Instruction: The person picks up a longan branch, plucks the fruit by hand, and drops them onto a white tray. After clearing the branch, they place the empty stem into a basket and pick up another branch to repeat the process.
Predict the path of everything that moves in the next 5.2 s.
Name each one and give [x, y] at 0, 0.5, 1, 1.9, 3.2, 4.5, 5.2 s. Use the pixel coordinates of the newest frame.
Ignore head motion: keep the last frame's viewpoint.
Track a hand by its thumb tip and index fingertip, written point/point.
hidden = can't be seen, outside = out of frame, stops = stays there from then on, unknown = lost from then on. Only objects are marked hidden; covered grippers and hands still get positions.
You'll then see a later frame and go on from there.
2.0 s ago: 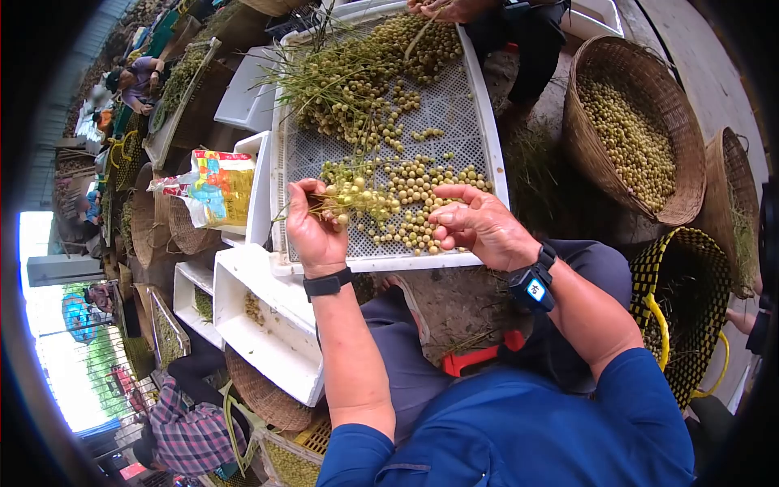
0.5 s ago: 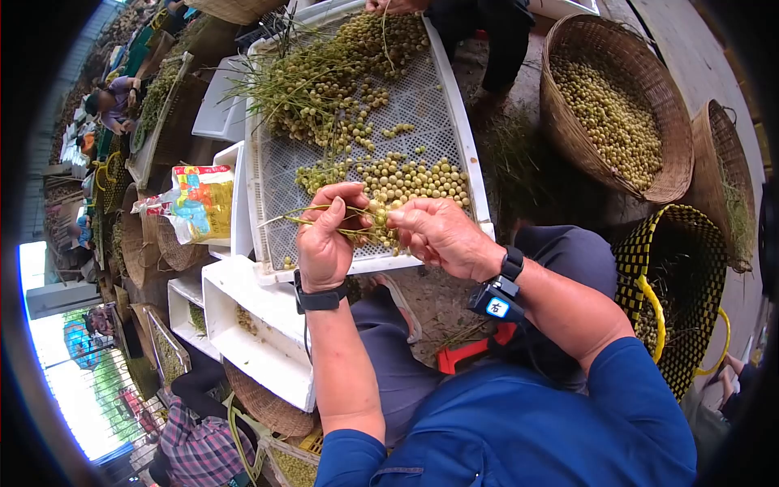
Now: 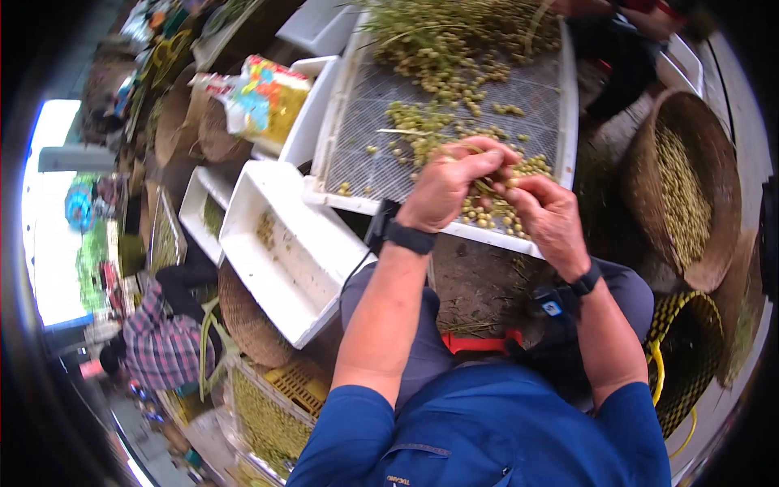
longan branch with tan fruit: [477, 170] [478, 179] [474, 195] hidden [499, 179] [470, 161] [446, 147]
left hand: [493, 152]/[511, 159] [485, 153]/[504, 167] [478, 144]/[503, 163] [450, 171]/[474, 159] [491, 155]/[496, 157] [453, 126]/[459, 134] [415, 105]/[424, 112]
right hand: [510, 191]/[508, 194] [511, 200]/[511, 202] [501, 208]/[504, 208] [339, 244]/[337, 214] [537, 157]/[513, 173] [505, 158]/[505, 173] [537, 155]/[509, 154]

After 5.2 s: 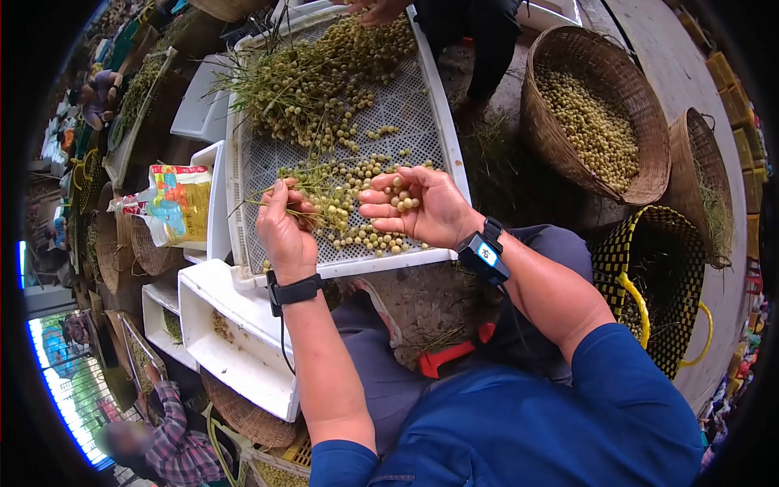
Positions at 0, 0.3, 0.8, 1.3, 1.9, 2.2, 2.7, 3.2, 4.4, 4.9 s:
longan branch with tan fruit: [316, 205] [320, 211] [351, 218] [342, 221] [338, 210] [328, 200] [311, 210] [328, 213] [333, 195] [315, 199]
left hand: [274, 180]/[286, 182] [284, 179]/[296, 176] [327, 182]/[341, 185] [315, 181]/[327, 187] [317, 179]/[328, 185] [304, 179]/[316, 182] [261, 189]/[271, 182] [288, 185]/[303, 181] [315, 180]/[327, 189] [267, 186]/[280, 191]
right hand: [403, 172]/[375, 184] [392, 176]/[377, 178] [360, 210]/[357, 212] [365, 217]/[379, 237] [380, 182]/[377, 195] [380, 179]/[386, 197] [405, 167]/[384, 184] [379, 203]/[375, 192] [383, 191]/[381, 196] [391, 192]/[387, 191]

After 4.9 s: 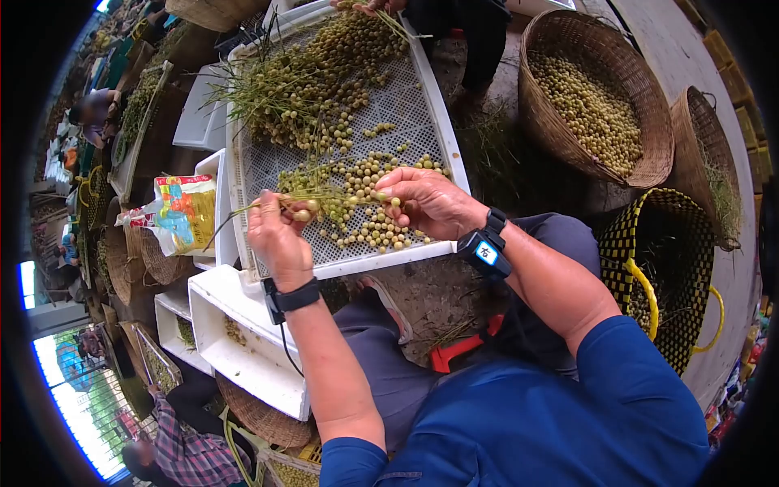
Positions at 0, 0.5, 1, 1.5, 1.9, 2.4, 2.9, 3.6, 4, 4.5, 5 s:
longan branch with tan fruit: [310, 201] [293, 202] [298, 203] [298, 199] [295, 200] [285, 196] [279, 202] [281, 197] [258, 210] [222, 248] [316, 214]
left hand: [264, 191]/[277, 195] [258, 195]/[274, 197] [264, 191]/[280, 193] [260, 191]/[276, 193] [260, 193]/[275, 191] [252, 195]/[268, 196] [250, 197]/[267, 199] [258, 192]/[272, 194] [225, 211]/[244, 210] [200, 249]/[214, 246] [314, 205]/[323, 209]
right hand: [384, 190]/[381, 188] [384, 186]/[370, 199] [372, 198]/[355, 220] [381, 192]/[362, 213] [376, 204]/[366, 215] [389, 165]/[392, 174] [372, 194]/[369, 198] [365, 200]/[355, 206] [387, 175]/[386, 177] [321, 252]/[321, 244] [334, 232]/[334, 225]

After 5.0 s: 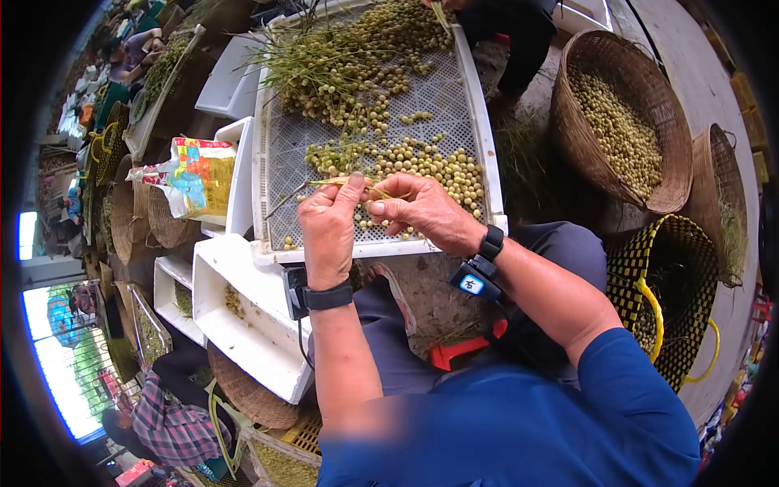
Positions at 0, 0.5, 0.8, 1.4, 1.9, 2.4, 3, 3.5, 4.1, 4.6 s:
longan branch with tan fruit: [357, 186] [358, 181] [337, 176] [339, 175] [320, 164] [292, 169] [292, 177] [332, 165] [399, 183] [268, 307]
left hand: [356, 177]/[364, 182] [360, 171]/[368, 174] [338, 165]/[345, 169] [333, 167]/[346, 167] [328, 171]/[339, 170] [297, 172]/[309, 171] [298, 183]/[309, 180] [336, 184]/[344, 182] [395, 179]/[388, 160] [247, 313]/[250, 294]
right hand: [375, 206]/[372, 200] [385, 225]/[402, 242] [400, 223]/[409, 237] [412, 207]/[414, 206] [444, 141]/[440, 141] [423, 138]/[423, 134] [430, 143]/[434, 142] [443, 151]/[435, 159] [498, 202]/[488, 196] [426, 289]/[426, 289]

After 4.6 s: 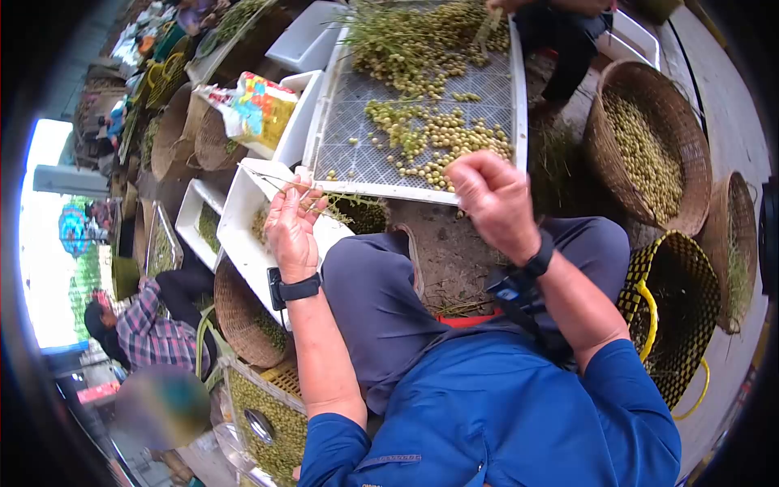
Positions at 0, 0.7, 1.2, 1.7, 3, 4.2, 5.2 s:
longan branch with tan fruit: [310, 192] [275, 214] [369, 210] [480, 196] hidden hidden hidden
long-stemmed longan branch with green fruit: hidden hidden hidden hidden hidden [427, 108] [443, 117]
left hand: [291, 190]/[298, 178] [270, 212]/[278, 206] [358, 198]/[373, 197] [482, 185]/[490, 178] [405, 110]/[398, 111] [428, 106]/[439, 109] [448, 117]/[452, 122]
right hand: [452, 171]/[451, 176] [346, 208]/[350, 185] [399, 233]/[402, 216] [494, 213]/[498, 213] [500, 152]/[505, 149] [463, 126]/[463, 123] [465, 127]/[461, 126]

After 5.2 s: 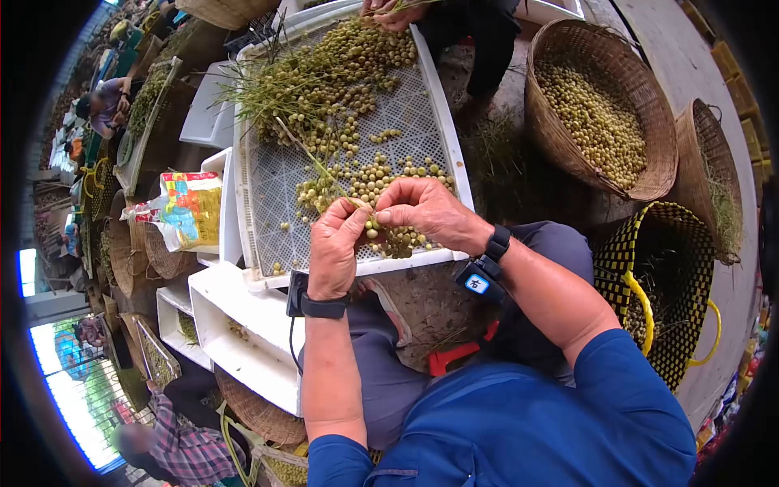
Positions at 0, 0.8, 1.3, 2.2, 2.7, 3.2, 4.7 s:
long-stemmed longan branch with green fruit: [357, 209] [357, 216] [328, 228] [347, 229] [345, 228] [327, 226] [347, 227]
left hand: [361, 207]/[368, 209] [351, 205]/[355, 207] [303, 206]/[314, 206] [329, 203]/[341, 209] [326, 201]/[337, 206] [305, 199]/[318, 202] [323, 202]/[333, 201]
right hand: [384, 214]/[380, 212] [384, 217]/[388, 226] [382, 210]/[371, 221] [374, 223]/[372, 249] [378, 228]/[384, 240] [395, 208]/[370, 220] [379, 231]/[373, 230]

